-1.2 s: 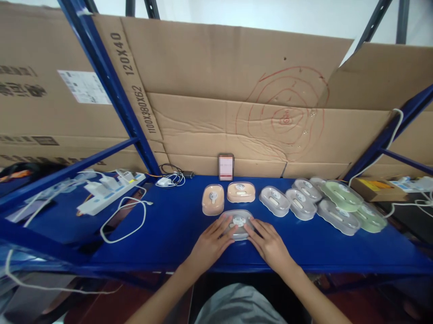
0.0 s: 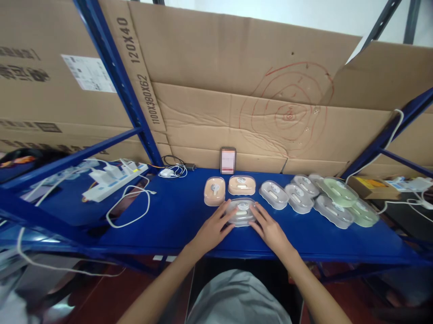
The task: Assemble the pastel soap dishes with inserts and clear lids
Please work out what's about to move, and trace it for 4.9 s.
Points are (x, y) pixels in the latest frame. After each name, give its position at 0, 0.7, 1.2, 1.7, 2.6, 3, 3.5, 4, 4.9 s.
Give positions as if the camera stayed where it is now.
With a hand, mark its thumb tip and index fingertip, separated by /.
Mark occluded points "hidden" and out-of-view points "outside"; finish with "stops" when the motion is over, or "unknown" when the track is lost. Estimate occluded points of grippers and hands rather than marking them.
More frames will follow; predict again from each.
lavender soap dish insert: (240, 214) (238, 215) (238, 215) (238, 215) (238, 215) (238, 215) (238, 215) (238, 215) (249, 209)
clear soap dish lid: (240, 211) (238, 212) (238, 212) (238, 212) (238, 212) (238, 212) (240, 200) (236, 186) hidden
peach soap dish insert: (214, 191) (214, 191) (212, 186) (213, 185) (218, 182) (215, 180) (208, 174) stops
peach soap dish insert: (242, 184) (242, 184) (241, 187) (239, 184) (232, 178) stops
lavender soap dish insert: (273, 194) (273, 194) (273, 194) (273, 194) (273, 194) (260, 184) (239, 166) stops
lavender soap dish insert: (298, 198) (298, 198) (298, 198) (298, 198) (298, 198) (298, 198) (290, 193) (281, 191) (275, 187)
clear soap dish lid: (214, 188) (216, 187) (213, 180) (208, 177) (199, 171) stops
clear soap dish lid: (242, 182) (242, 182) (244, 178) (245, 173) (245, 173) (245, 173) (245, 173) hidden hidden
clear soap dish lid: (273, 193) (273, 193) (273, 193) (273, 193) (271, 177) stops
left hand: (232, 224)/(238, 209) (221, 192)/(219, 183) (218, 187)/(213, 176) (214, 175)/(211, 172) (218, 187)/(219, 184) (224, 184)/(226, 179) (241, 210)/(245, 193) (242, 202)/(242, 197) (248, 219)/(251, 216)
right hand: (251, 223)/(249, 206) (251, 199)/(246, 188) (248, 182)/(245, 176) (240, 191)/(238, 188) (269, 179)/(266, 174) (262, 190)/(262, 185) (286, 192)/(289, 183) (288, 189)/(289, 181) (283, 193)/(283, 190)

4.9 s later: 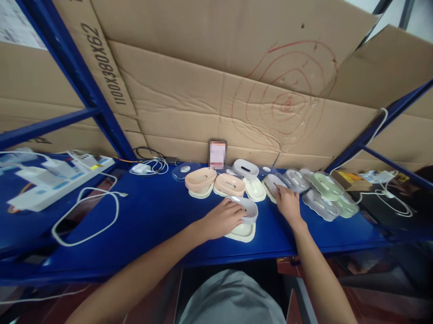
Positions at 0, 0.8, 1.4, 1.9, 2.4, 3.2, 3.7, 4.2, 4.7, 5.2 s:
lavender soap dish insert: (275, 186) (257, 178) (257, 178) (257, 178) (257, 178) (257, 178) (257, 178) (257, 178) (257, 178) hidden
lavender soap dish insert: (296, 180) (283, 176) (282, 175) (273, 168) stops
green soap dish insert: (326, 185) (326, 185) (326, 185) (326, 185) (296, 174) (255, 170) stops
lavender soap dish insert: (320, 204) (320, 204) (320, 204) (320, 204) (320, 204) (320, 204) (320, 204) (309, 203) (296, 202) (292, 209)
clear soap dish lid: (321, 202) (321, 202) (321, 202) (321, 202) (321, 202) (321, 202) (321, 202) (309, 201) (297, 201) (307, 201)
right hand: (277, 190)/(276, 186) (286, 177)/(284, 172) (279, 180)/(284, 177) (286, 174)/(283, 169) (292, 179)/(299, 167) (257, 173)/(256, 170) (265, 170)/(260, 163) unknown

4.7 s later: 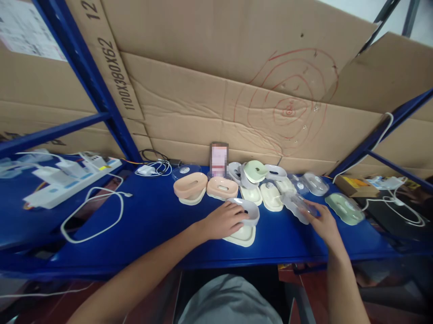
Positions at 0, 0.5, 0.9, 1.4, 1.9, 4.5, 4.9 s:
lavender soap dish insert: (298, 207) (291, 214) (292, 207) (297, 184) (282, 177) stops
clear soap dish lid: (299, 205) (309, 206) (314, 209) stops
green soap dish insert: (344, 208) (344, 208) (344, 208) (344, 208) (342, 206) (266, 162) (266, 162)
lavender soap dish insert: (315, 184) (315, 184) (315, 184) (315, 184) (315, 184) hidden (322, 173)
left hand: (243, 224)/(248, 219) (243, 224)/(248, 219) (243, 225)/(247, 219) (243, 224)/(248, 219) (247, 231)/(255, 227) (191, 173)/(183, 163) (204, 171)/(204, 169)
right hand: (302, 207)/(304, 202) (290, 219)/(293, 212) (295, 205)/(298, 210) (286, 183)/(283, 179) (341, 201)/(348, 205) unknown

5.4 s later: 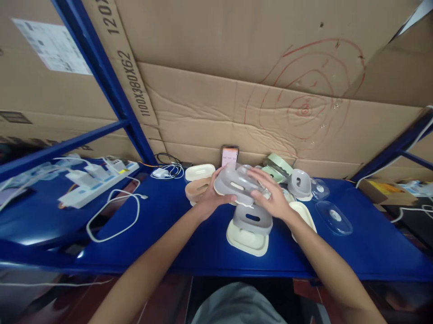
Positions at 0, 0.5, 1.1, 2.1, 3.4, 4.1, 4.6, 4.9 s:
lavender soap dish insert: (252, 219) (252, 219) (252, 219) (252, 219) (240, 235) stops
clear soap dish lid: hidden hidden hidden hidden hidden (268, 272) (260, 277) (255, 280)
lavender soap dish insert: (237, 184) (232, 185) (256, 164) (260, 166) stops
cream soap dish base: hidden (230, 200) (204, 168) (202, 172) stops
left hand: (238, 197)/(227, 168) (236, 187)/(224, 169) (212, 172)/(194, 157) (223, 197)/(219, 185) (229, 199)/(233, 185) (240, 282)/(255, 271) unknown
right hand: (250, 191)/(247, 170) (246, 181)/(241, 169) (261, 166)/(256, 162) (293, 226)/(293, 211) (249, 257)/(243, 242) (285, 277)/(278, 232) (250, 299)/(239, 282) (248, 305)/(243, 279)

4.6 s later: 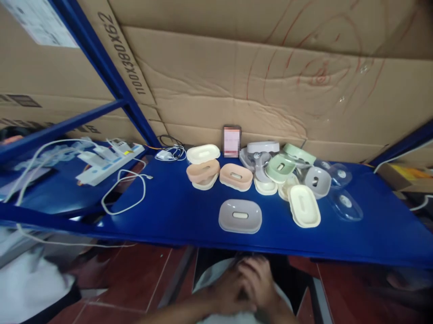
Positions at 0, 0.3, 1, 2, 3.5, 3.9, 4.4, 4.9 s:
lavender soap dish insert: (240, 216) (240, 216) (240, 216) (236, 214) (185, 199) stops
clear soap dish lid: (253, 251) (248, 253) (238, 257) (237, 211) (185, 196) stops
lavender soap dish insert: (317, 182) (317, 182) (317, 182) (317, 182) (317, 182) (313, 179) (298, 190) (275, 208)
cream soap dish base: (304, 206) (304, 206) (304, 206) (304, 206) (258, 213) (251, 204) (246, 201) (238, 215)
right hand: (246, 267)/(236, 252) (245, 270)/(241, 250) (246, 270)/(234, 266) (240, 229)/(232, 211) (272, 233)/(262, 219) (305, 189)/(307, 179) (303, 214)/(303, 202) (275, 230)/(278, 222)

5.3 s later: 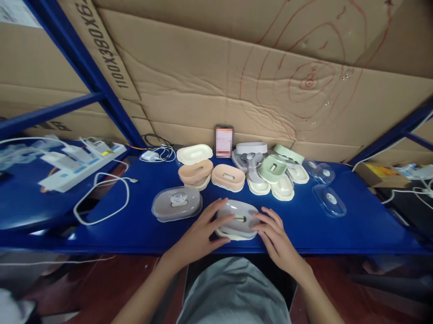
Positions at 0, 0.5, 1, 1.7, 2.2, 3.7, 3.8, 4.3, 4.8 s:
lavender soap dish insert: (238, 219) (235, 221) (236, 222) (236, 222) (236, 222) (240, 219) (239, 218) (236, 219) (188, 220)
clear soap dish lid: (329, 200) (329, 200) (326, 198) (307, 205) (235, 217) (240, 217) (240, 216) (236, 217) (188, 218)
left hand: (226, 236)/(235, 216) (230, 239)/(228, 235) (230, 237)/(237, 226) (228, 236)/(230, 229) (226, 237)/(231, 224) (230, 231)/(238, 217) (232, 231)/(238, 216) (229, 232)/(236, 214) (176, 233)/(181, 215)
right hand: (261, 233)/(251, 229) (249, 240)/(239, 228) (316, 208)/(329, 199) (297, 213)/(307, 204) (249, 233)/(239, 222) (251, 234)/(246, 217) (251, 235)/(247, 216) (245, 235)/(241, 211) (235, 205)/(232, 183)

